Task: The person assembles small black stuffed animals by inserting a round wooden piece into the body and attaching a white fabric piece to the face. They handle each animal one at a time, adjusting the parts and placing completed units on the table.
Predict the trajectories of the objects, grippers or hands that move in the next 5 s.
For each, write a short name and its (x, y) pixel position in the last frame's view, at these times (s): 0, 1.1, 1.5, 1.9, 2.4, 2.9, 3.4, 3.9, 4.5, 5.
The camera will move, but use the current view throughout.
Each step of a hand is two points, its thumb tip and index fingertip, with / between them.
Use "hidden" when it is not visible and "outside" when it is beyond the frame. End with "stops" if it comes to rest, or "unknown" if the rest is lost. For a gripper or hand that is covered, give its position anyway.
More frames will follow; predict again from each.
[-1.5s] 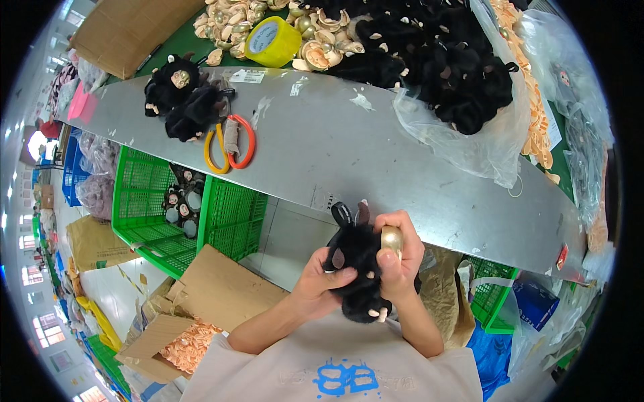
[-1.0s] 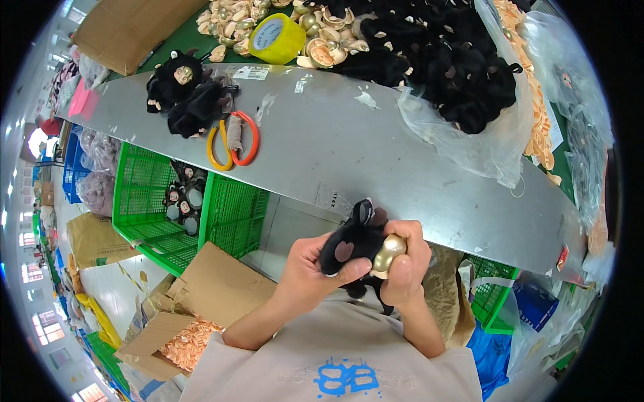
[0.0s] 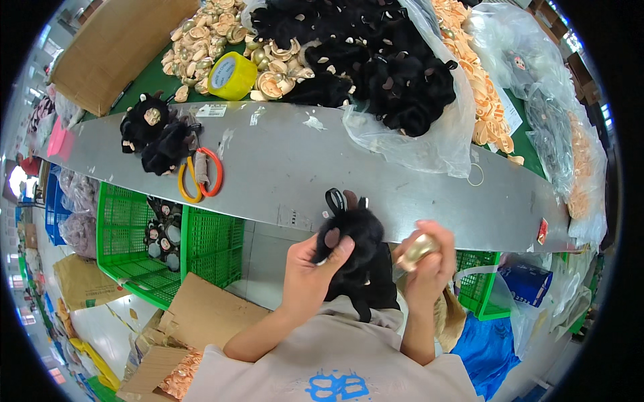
black plush toy: (352, 241) (333, 271) (321, 266) (315, 255) (289, 235) (292, 214) (333, 250) (328, 245) (345, 266) (333, 265)
gold and cream doll face piece: (418, 251) (386, 275) (367, 275) (345, 261) (304, 235) (311, 221) (352, 273) (362, 265) (374, 243) (362, 246)
left hand: (347, 240)/(356, 233) (346, 278)/(350, 273) (328, 265)/(334, 264) (324, 259)/(318, 253) (306, 232)/(309, 224) (312, 222)/(314, 211) (343, 262)/(341, 247) (328, 254)/(323, 246) (337, 261)/(346, 253) (334, 273)/(340, 268)
right hand: (430, 249)/(415, 229) (367, 276)/(365, 259) (346, 276)/(350, 258) (328, 256)/(339, 238) (345, 311)/(357, 265) (377, 296)/(377, 260) (361, 269)/(367, 230) (340, 267)/(364, 224) (376, 241)/(361, 228) (370, 248)/(351, 231)

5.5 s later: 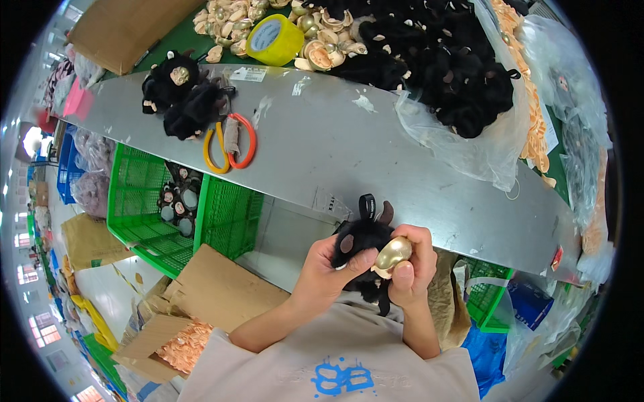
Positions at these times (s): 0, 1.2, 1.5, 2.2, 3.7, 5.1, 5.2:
black plush toy: (362, 249) (371, 254) (382, 268) (381, 272) (377, 284) (372, 312) (370, 312)
gold and cream doll face piece: (392, 256) (391, 263) (401, 284) (390, 290) (382, 306) hidden hidden
left hand: (373, 254)/(378, 241) (380, 268)/(368, 244) (377, 285)/(380, 261) (384, 289)/(379, 256) (367, 304)/(381, 267) (356, 319)/(372, 287) (355, 319)/(370, 286)
right hand: (399, 265)/(394, 234) (394, 267)/(400, 234) (407, 308)/(385, 249) (387, 311)/(387, 247) (376, 330)/(379, 283) (363, 331)/(363, 317) (360, 333)/(364, 316)

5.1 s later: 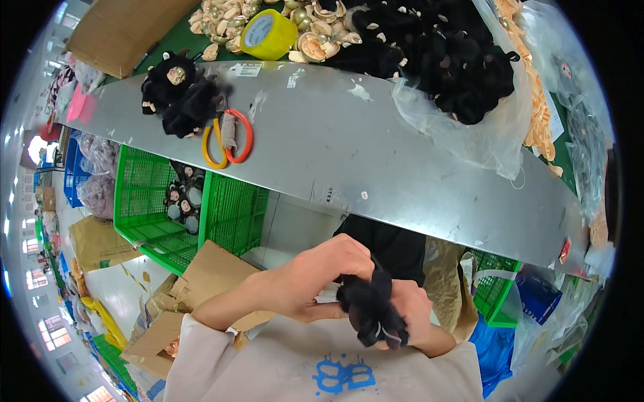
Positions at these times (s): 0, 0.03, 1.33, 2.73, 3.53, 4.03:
black plush toy: (370, 307) (368, 306) (371, 272) (376, 288) (365, 267) (356, 271)
left hand: (354, 313)/(369, 280) (353, 313)/(366, 279) (360, 295)/(356, 262) (366, 302)/(356, 270) (363, 273)/(344, 261) (367, 269)/(345, 250)
right hand: (362, 326)/(362, 311) (359, 328)/(363, 310) (375, 286)/(390, 267) (373, 298)/(392, 277) (361, 276)/(388, 265) (361, 284)/(374, 276)

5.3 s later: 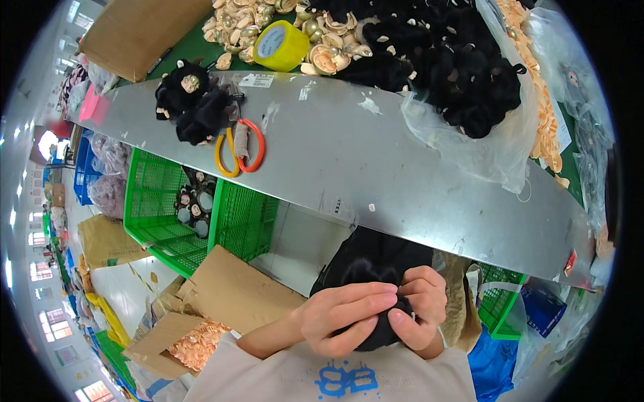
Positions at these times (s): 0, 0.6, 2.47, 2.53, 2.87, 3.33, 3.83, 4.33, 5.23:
black plush toy: (374, 317) (377, 325) (386, 278) (385, 279) (388, 279) (385, 278) (379, 248) (385, 235) (389, 231)
left hand: (378, 311)/(366, 313) (374, 317)/(379, 304) (375, 272)/(358, 273) (376, 274)/(359, 273) (382, 283)/(366, 276) (373, 284)/(371, 265) (371, 242)/(369, 235) (380, 218)/(374, 224) (379, 217)/(372, 224)
right hand: (379, 307)/(382, 314) (380, 320)/(379, 315) (377, 284)/(387, 241) (372, 286)/(387, 244) (376, 290)/(390, 250) (367, 284)/(387, 257) (375, 253)/(387, 213) (376, 235)/(391, 206) (391, 227)/(395, 206)

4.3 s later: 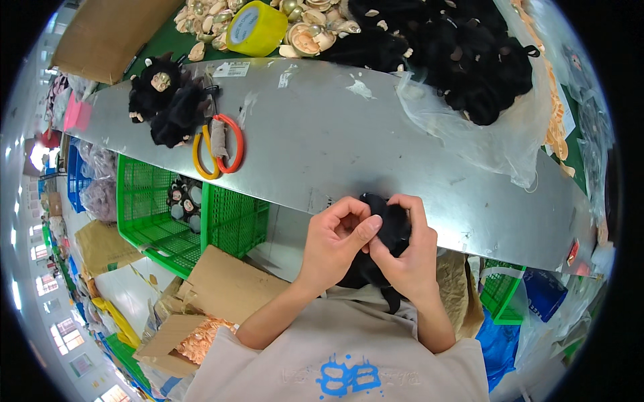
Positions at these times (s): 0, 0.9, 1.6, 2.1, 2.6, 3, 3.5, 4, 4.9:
left hand: (377, 219)/(370, 224) (376, 216)/(368, 223) (371, 221)/(367, 226) (366, 210)/(363, 217) (363, 210)/(360, 216) (372, 214)/(367, 219) (371, 210)/(365, 213) (376, 214)/(368, 216) (365, 198)/(365, 201)
right hand: (373, 236)/(389, 203) (389, 226)/(393, 202) (387, 225)/(391, 203) (378, 220)/(383, 197) (382, 221)/(384, 199) (389, 219)/(390, 203) (389, 220)/(390, 200) (393, 222)/(394, 196) (383, 211)/(385, 195)

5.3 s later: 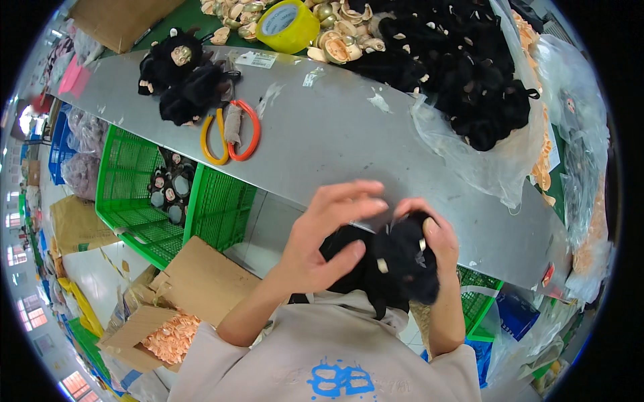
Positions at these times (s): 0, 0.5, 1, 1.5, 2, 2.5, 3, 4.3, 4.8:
black plush toy: (406, 256) (380, 276) (386, 251) (375, 245) (366, 250) (357, 246) (369, 246) (371, 258) (371, 232)
round peach backing piece: hidden hidden hidden (495, 231) (441, 266) (421, 266) (415, 282) (393, 279) (387, 240)
left hand: (362, 241)/(377, 205) (373, 293)/(398, 250) (378, 250)/(385, 222) (375, 253)/(378, 229) (367, 249)/(371, 228) (360, 245)/(362, 227) (370, 246)/(373, 224) (369, 257)/(362, 237) (365, 233)/(363, 227)
right hand: (426, 223)/(397, 210) (398, 234)/(378, 244) (524, 170)/(527, 174) (486, 235)/(496, 244) (429, 247)/(435, 254) (443, 223)/(418, 249) (453, 255)/(403, 233) (424, 239)/(399, 257) (398, 240)/(393, 213)

